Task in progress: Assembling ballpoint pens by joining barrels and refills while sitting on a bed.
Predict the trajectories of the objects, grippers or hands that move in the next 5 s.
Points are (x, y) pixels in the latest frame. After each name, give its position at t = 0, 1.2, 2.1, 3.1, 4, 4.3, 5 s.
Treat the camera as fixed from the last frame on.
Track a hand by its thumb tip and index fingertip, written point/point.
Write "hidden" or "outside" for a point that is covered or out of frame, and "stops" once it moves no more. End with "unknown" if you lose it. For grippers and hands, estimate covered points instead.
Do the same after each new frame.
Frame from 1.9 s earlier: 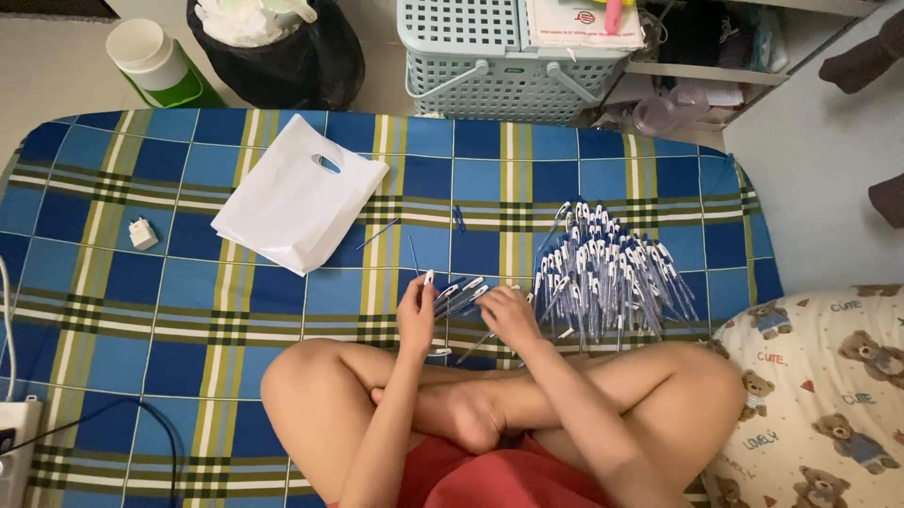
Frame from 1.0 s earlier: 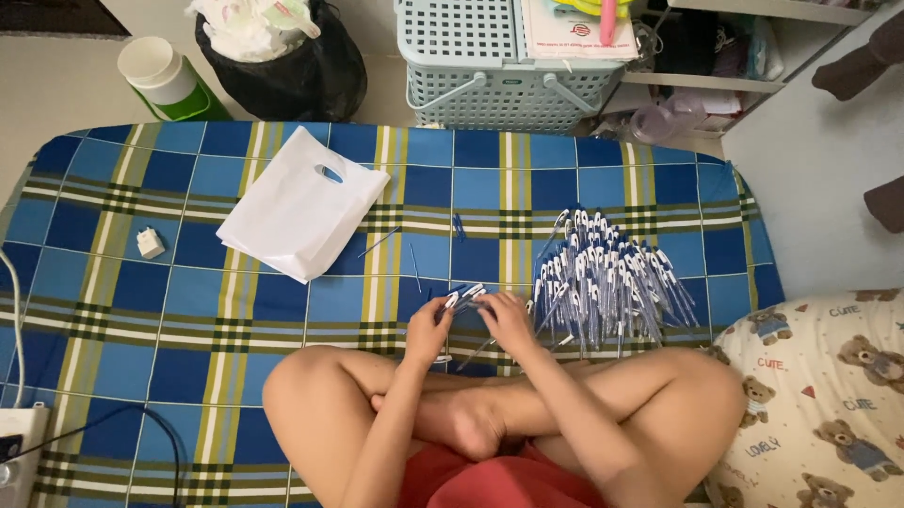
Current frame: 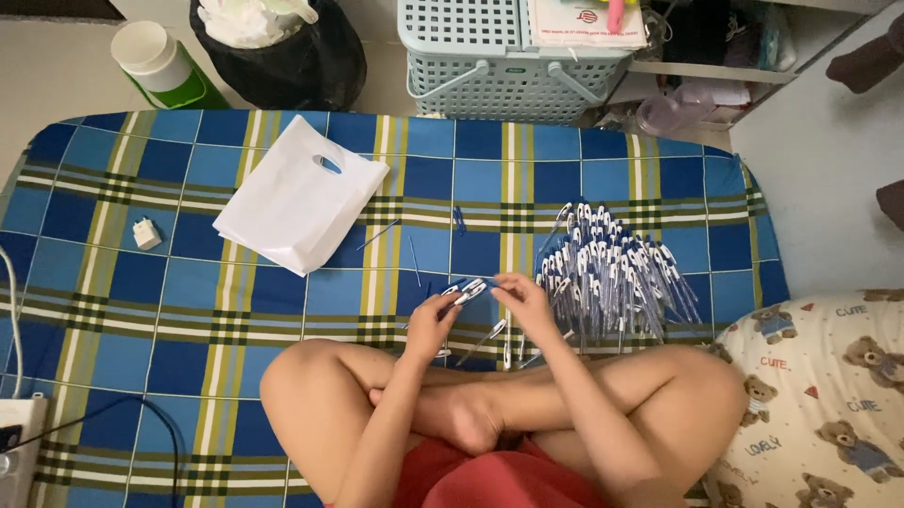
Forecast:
clear pen barrel with white clip: hidden hidden hidden hidden (443, 275) (421, 268) (455, 291)
left hand: (458, 305)/(462, 295) (464, 318)/(471, 309) (475, 325)/(480, 315) (439, 304)/(436, 295) (447, 290)/(445, 280) (425, 280)/(436, 268) (452, 299)/(456, 291)
right hand: (491, 289)/(492, 277) (480, 307)/(481, 313) (473, 312)/(476, 306) (496, 280)/(489, 277) (477, 260)/(477, 252) (481, 333)/(476, 325) (511, 274)/(510, 274)

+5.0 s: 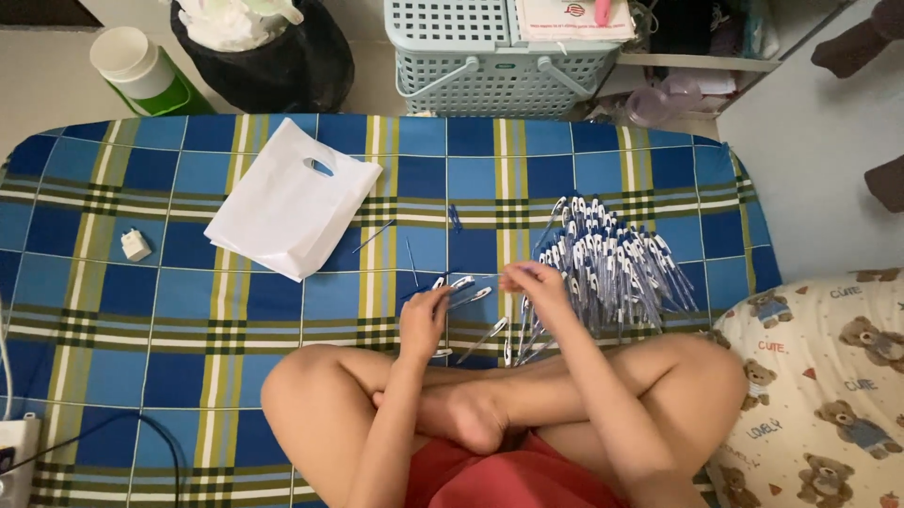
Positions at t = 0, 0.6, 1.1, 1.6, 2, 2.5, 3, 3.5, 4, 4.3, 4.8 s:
thin blue ink refill: hidden hidden hidden hidden hidden hidden hidden hidden (489, 256) (503, 242) (486, 253)
right hand: (508, 270)/(507, 270) (472, 274)/(469, 266) (464, 290)/(462, 285) (481, 270)/(475, 269) (466, 281)/(462, 281) (492, 247)/(488, 247) (461, 253)/(461, 259) (466, 248)/(468, 255) (508, 225)/(508, 235) (524, 220)/(525, 226) (488, 237)/(492, 237)

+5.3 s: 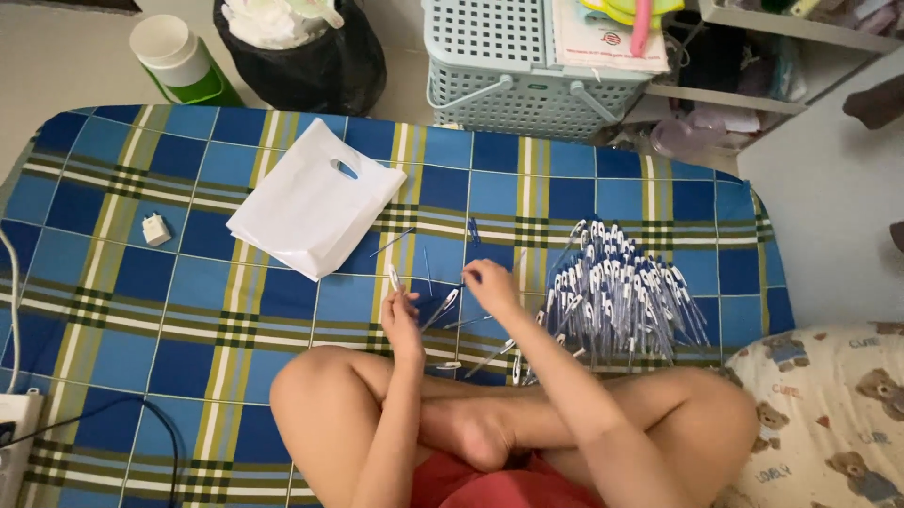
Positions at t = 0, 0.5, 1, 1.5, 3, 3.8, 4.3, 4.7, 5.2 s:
clear pen barrel with white clip: (395, 285) (420, 281) (443, 281) (453, 286) (468, 290) (470, 294) (607, 273) hidden hidden
clear pen barrel with white clip: (488, 313) (488, 313) (488, 313) (488, 313) (488, 313) (488, 313) (488, 313) (484, 311) (455, 283)
thin blue ink refill: (428, 271) (433, 253) (454, 239) (461, 251) (476, 268) hidden hidden hidden hidden
left hand: (397, 290)/(406, 285) (415, 290)/(428, 286) (439, 291)/(450, 287) (447, 296)/(460, 294) (462, 297)/(477, 299) (464, 299)/(479, 310) (460, 304)/(463, 296) (470, 318)/(470, 313) (452, 302)/(451, 293)
right hand: (460, 274)/(461, 273) (430, 259)/(432, 262) (449, 252)/(453, 246) (453, 267)/(458, 262) (479, 246)/(479, 240) (477, 276)/(468, 268) (594, 264)/(609, 261) (546, 282)/(548, 270) (504, 270)/(511, 282)

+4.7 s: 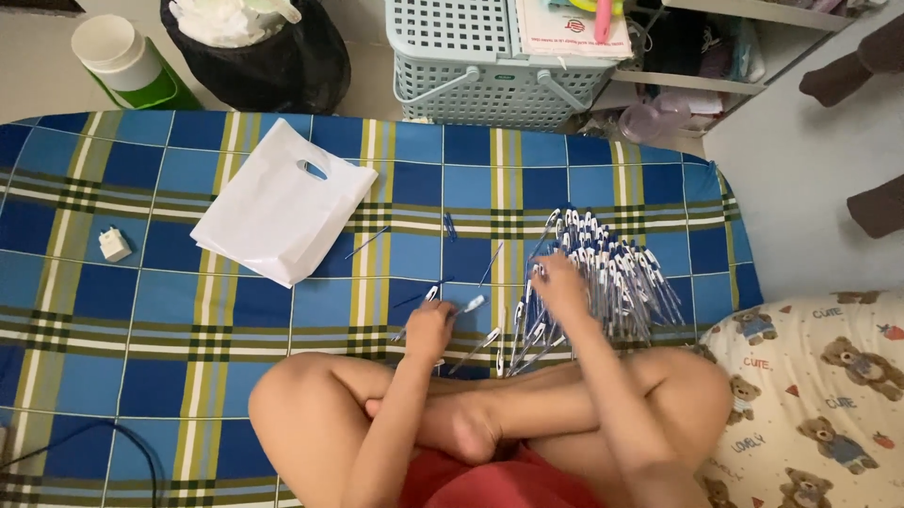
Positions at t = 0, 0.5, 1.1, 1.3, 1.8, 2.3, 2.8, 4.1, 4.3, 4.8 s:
clear pen barrel with white clip: (468, 308) (437, 282) (451, 297) (451, 295) (436, 282) (439, 284) (447, 291) (461, 308) stops
blue pen tip piece: (448, 224) (448, 224) (448, 224) (448, 224) (448, 224) (442, 229) (463, 268) (481, 293) hidden hidden
left hand: (454, 316)/(453, 311) (434, 301)/(433, 293) (444, 310)/(445, 301) (443, 307)/(444, 300) (437, 295)/(437, 291) (443, 302)/(442, 294) (449, 306)/(445, 303) (456, 317)/(456, 312) stops
right hand: (528, 276)/(529, 263) (486, 265)/(494, 277) (477, 257)/(480, 264) (468, 260)/(471, 266) (469, 243)/(466, 248) (444, 236)/(450, 232) (465, 260)/(471, 260) (485, 280)/(489, 291) (480, 274)/(503, 305) (472, 293)/(484, 314)

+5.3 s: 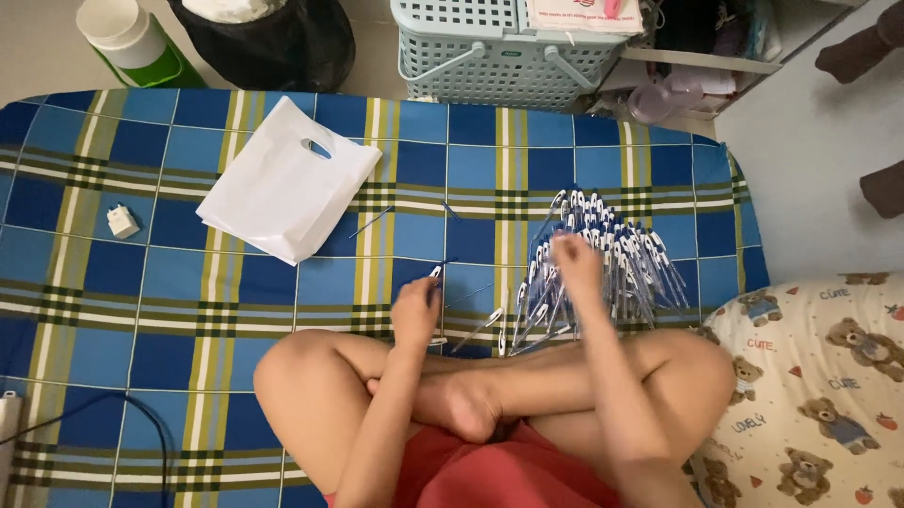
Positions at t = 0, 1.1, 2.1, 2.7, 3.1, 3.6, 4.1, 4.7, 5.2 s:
thin blue ink refill: (473, 294) (482, 265) (466, 254) (468, 245) (467, 243) (460, 250) hidden hidden hidden
left hand: (439, 291)/(437, 281) (431, 280)/(429, 273) (440, 283)/(443, 273) (439, 280)/(440, 270) (438, 278)/(441, 268) (439, 279)/(441, 268) (425, 274)/(424, 262) (426, 280)/(428, 269) (434, 286)/(435, 276)
right hand: (552, 242)/(552, 245) (497, 273)/(491, 263) (481, 236)/(477, 237) (495, 219)/(489, 220) (493, 218)/(488, 220) (470, 233)/(468, 232) (455, 270)/(451, 266) (458, 268)/(457, 257) (471, 264)/(467, 258)

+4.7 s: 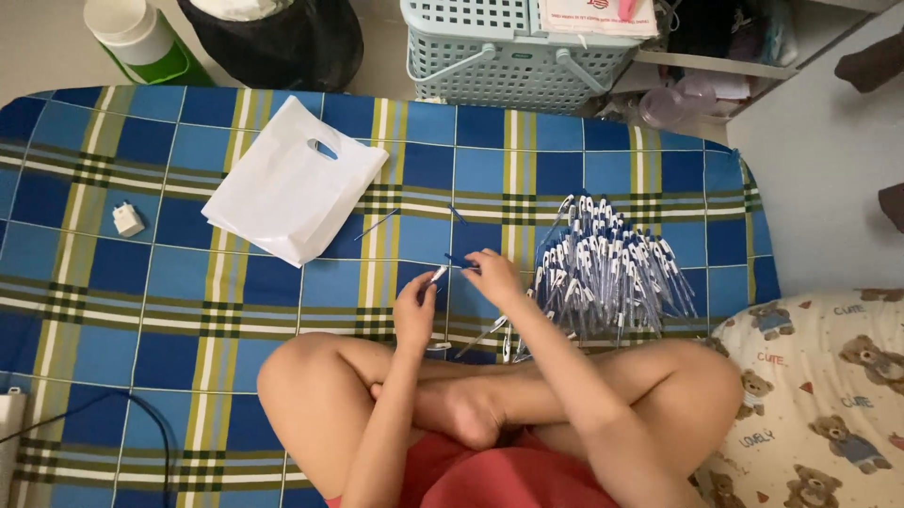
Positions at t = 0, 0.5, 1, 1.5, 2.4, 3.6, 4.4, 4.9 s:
clear pen barrel with white clip: (434, 279) (440, 284) (443, 286) (451, 289) (461, 297) hidden hidden hidden
clear pen barrel with white clip: (438, 346) (438, 346) (438, 346) (438, 346) (438, 346) (432, 304) (427, 295) (434, 292)
blue pen tip piece: (455, 260) (472, 267) (468, 273) hidden hidden hidden hidden hidden
thin blue ink refill: hidden hidden hidden (415, 288) (415, 288) (415, 288) (451, 280) (449, 278)
left hand: (432, 283)/(434, 272) (440, 289)/(441, 279) (442, 289)/(445, 278) (448, 291)/(452, 281) (463, 300)/(467, 292) (432, 307)/(430, 300) (427, 295)/(430, 284) (436, 294)/(438, 281)
right hand: (464, 272)/(464, 260) (478, 268)/(475, 262) (476, 271)/(472, 265) (465, 272)/(472, 285) (460, 291)/(467, 292) (438, 299)/(433, 291) (471, 267)/(464, 266) (462, 272)/(455, 269)

